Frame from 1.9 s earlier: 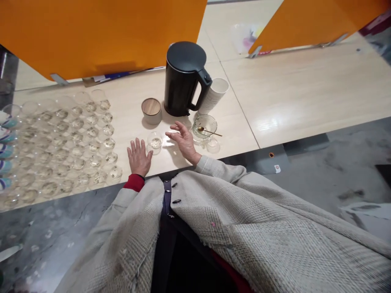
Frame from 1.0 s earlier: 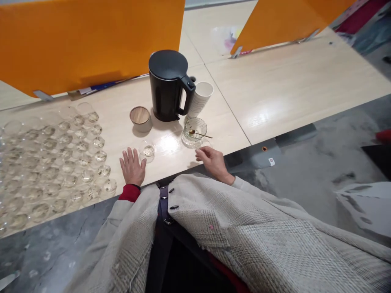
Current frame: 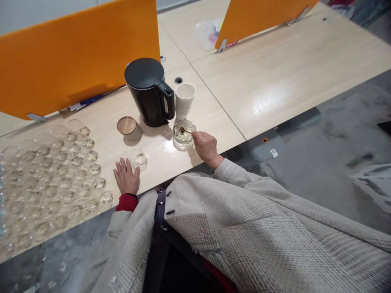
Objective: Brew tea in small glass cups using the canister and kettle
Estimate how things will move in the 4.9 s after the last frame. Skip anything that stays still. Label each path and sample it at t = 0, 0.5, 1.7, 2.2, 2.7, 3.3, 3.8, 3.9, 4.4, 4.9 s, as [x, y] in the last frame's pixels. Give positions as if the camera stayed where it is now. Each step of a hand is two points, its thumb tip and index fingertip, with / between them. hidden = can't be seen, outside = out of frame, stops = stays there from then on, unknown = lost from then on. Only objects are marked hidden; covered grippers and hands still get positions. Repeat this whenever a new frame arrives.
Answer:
gold teaspoon: [188, 132] [187, 132] [185, 131] [185, 131] [192, 132] [187, 134] [192, 130] [190, 130] [146, 153] [142, 161]
right hand: [194, 135]/[191, 136] [194, 134]/[191, 137] [197, 130]/[198, 132] [197, 131]/[200, 133] [200, 133]/[199, 134] [196, 133]/[197, 135] [205, 130]/[207, 132] [204, 130]/[206, 132] [154, 151]/[153, 152] [147, 157]/[147, 160]

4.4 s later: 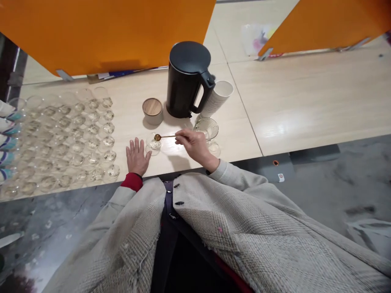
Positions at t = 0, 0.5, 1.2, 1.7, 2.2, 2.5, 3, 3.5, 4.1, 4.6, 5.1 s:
gold teaspoon: [167, 136] [158, 144] [159, 142] [159, 143] [174, 132] [211, 130] [207, 134] [208, 137] stops
left hand: [150, 151]/[142, 140] [150, 152]/[143, 141] [150, 153]/[149, 142] [150, 153]/[148, 142] [150, 153]/[148, 142] [150, 153]/[149, 143] [150, 153]/[152, 145] [148, 152]/[147, 142] unknown
right hand: [175, 136]/[174, 138] [164, 142]/[162, 144] [165, 145]/[163, 146] [163, 145]/[163, 146] [190, 131]/[188, 134] [220, 131]/[217, 134] [215, 135]/[211, 136] [216, 141]/[219, 132] [165, 148]/[168, 136] [170, 149]/[172, 136] [170, 152]/[173, 139]

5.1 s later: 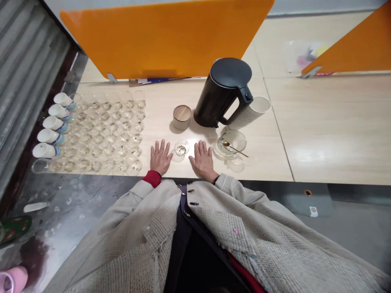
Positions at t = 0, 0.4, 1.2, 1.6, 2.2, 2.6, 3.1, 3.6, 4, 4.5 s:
small clear cup with tea leaves: [180, 151] [180, 151] [180, 151] [181, 150] [164, 118] [154, 102] stops
right hand: [190, 156]/[195, 144] [190, 156]/[195, 144] [190, 156]/[194, 143] [181, 157]/[189, 138] [163, 124]/[167, 105] [154, 105]/[155, 95] [153, 104]/[155, 93] [159, 150]/[154, 137] [214, 170]/[211, 168] [244, 168]/[245, 164]

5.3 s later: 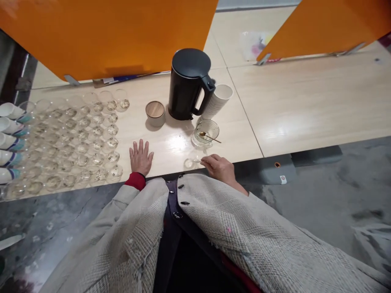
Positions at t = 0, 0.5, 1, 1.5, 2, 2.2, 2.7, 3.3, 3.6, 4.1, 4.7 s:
small empty clear cup: [193, 162] [158, 143] [159, 147] stops
right hand: [201, 160]/[200, 160] [163, 147]/[164, 146] [171, 147]/[166, 135] [169, 125]/[168, 116] [159, 116]/[162, 102] [155, 117]/[159, 103] [154, 122]/[155, 105] [153, 121]/[154, 103] [154, 122]/[157, 105] [157, 124]/[159, 105] [159, 126]/[159, 108]

